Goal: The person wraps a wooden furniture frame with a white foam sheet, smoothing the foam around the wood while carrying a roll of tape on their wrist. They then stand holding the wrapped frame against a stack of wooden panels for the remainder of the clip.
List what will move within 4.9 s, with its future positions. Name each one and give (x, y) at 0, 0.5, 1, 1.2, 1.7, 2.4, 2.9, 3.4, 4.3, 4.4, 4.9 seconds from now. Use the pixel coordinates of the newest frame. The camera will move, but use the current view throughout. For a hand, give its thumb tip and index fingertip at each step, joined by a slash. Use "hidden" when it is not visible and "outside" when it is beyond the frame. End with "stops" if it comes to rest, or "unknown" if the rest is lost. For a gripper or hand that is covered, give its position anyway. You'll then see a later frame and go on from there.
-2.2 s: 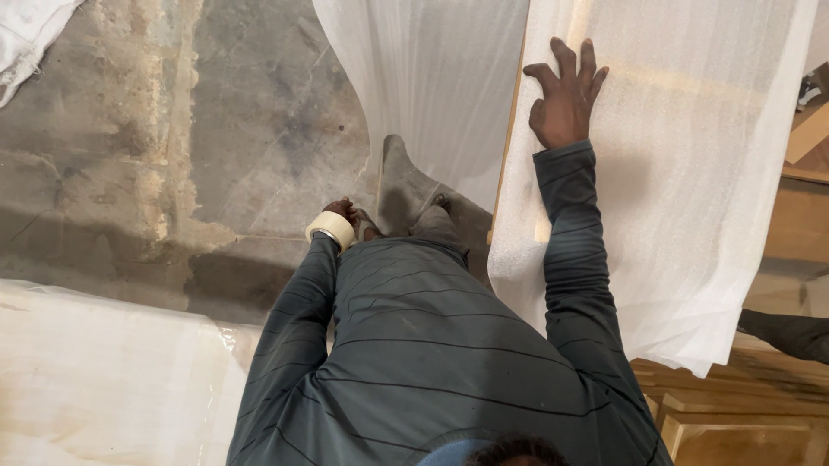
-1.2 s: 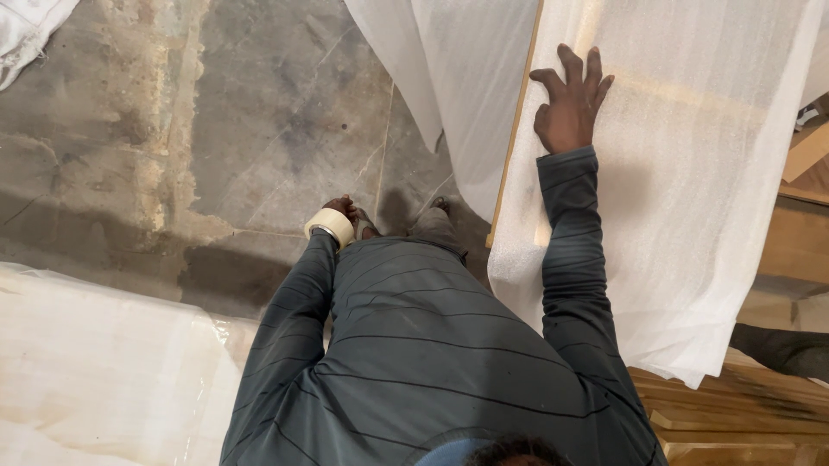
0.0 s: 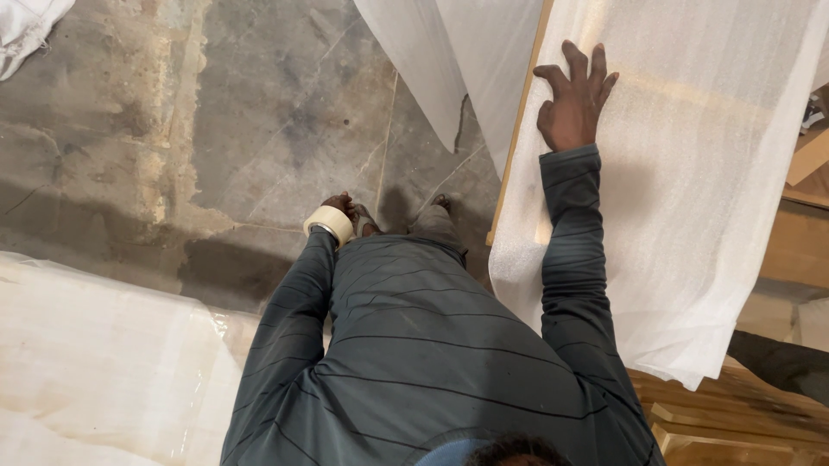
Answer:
roll of packing tape: (329, 223) (329, 223) (330, 222) (330, 222) (330, 222) (330, 221) (333, 221) (331, 219) (321, 243) (325, 239) (327, 236)
left hand: (347, 190)/(355, 198) (348, 194)/(357, 199) (351, 196)/(358, 199) (356, 205)/(358, 208) (356, 210)/(356, 206) (349, 189)/(351, 198) (349, 189)/(354, 197) (347, 186)/(350, 195) (332, 206)/(337, 209) (332, 205)/(338, 210) (339, 206)/(346, 211)

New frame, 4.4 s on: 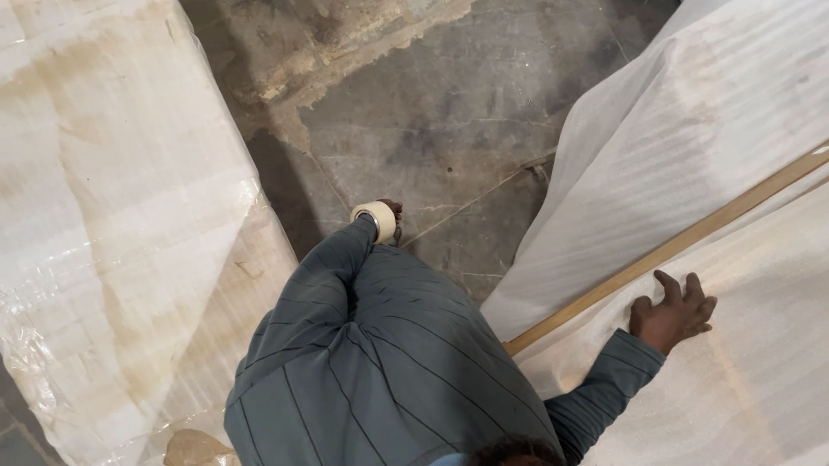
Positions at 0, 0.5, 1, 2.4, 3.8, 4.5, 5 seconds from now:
left hand: (404, 201)/(405, 209) (406, 206)/(408, 214) (406, 205)/(409, 216) (409, 230)/(403, 230) (411, 221)/(409, 224) (416, 205)/(417, 215) (414, 205)/(417, 213)
right hand: (641, 304)/(654, 275) (644, 308)/(658, 278) (649, 305)/(661, 276) (656, 305)/(667, 278) stops

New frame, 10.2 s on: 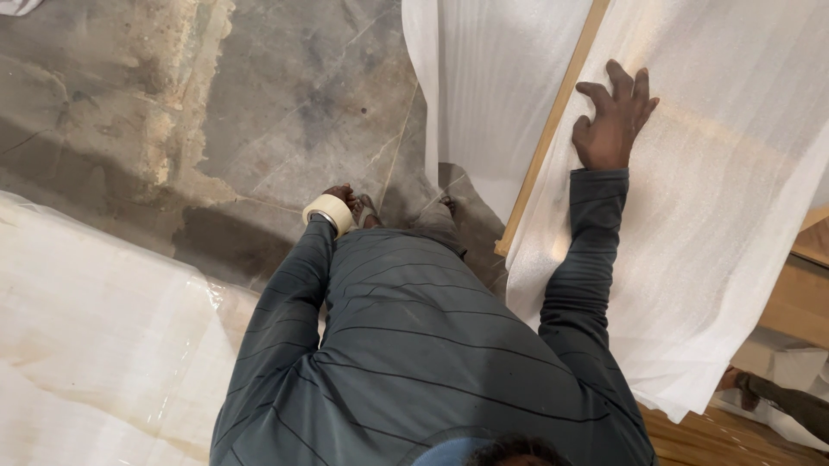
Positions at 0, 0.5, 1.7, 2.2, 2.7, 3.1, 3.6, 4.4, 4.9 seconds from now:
left hand: (352, 181)/(360, 192) (356, 192)/(357, 194) (350, 181)/(360, 188) (349, 184)/(355, 185) (359, 195)/(359, 193) (349, 179)/(360, 183) (349, 183)/(353, 185) (352, 185)/(357, 186) (358, 196)/(360, 196)

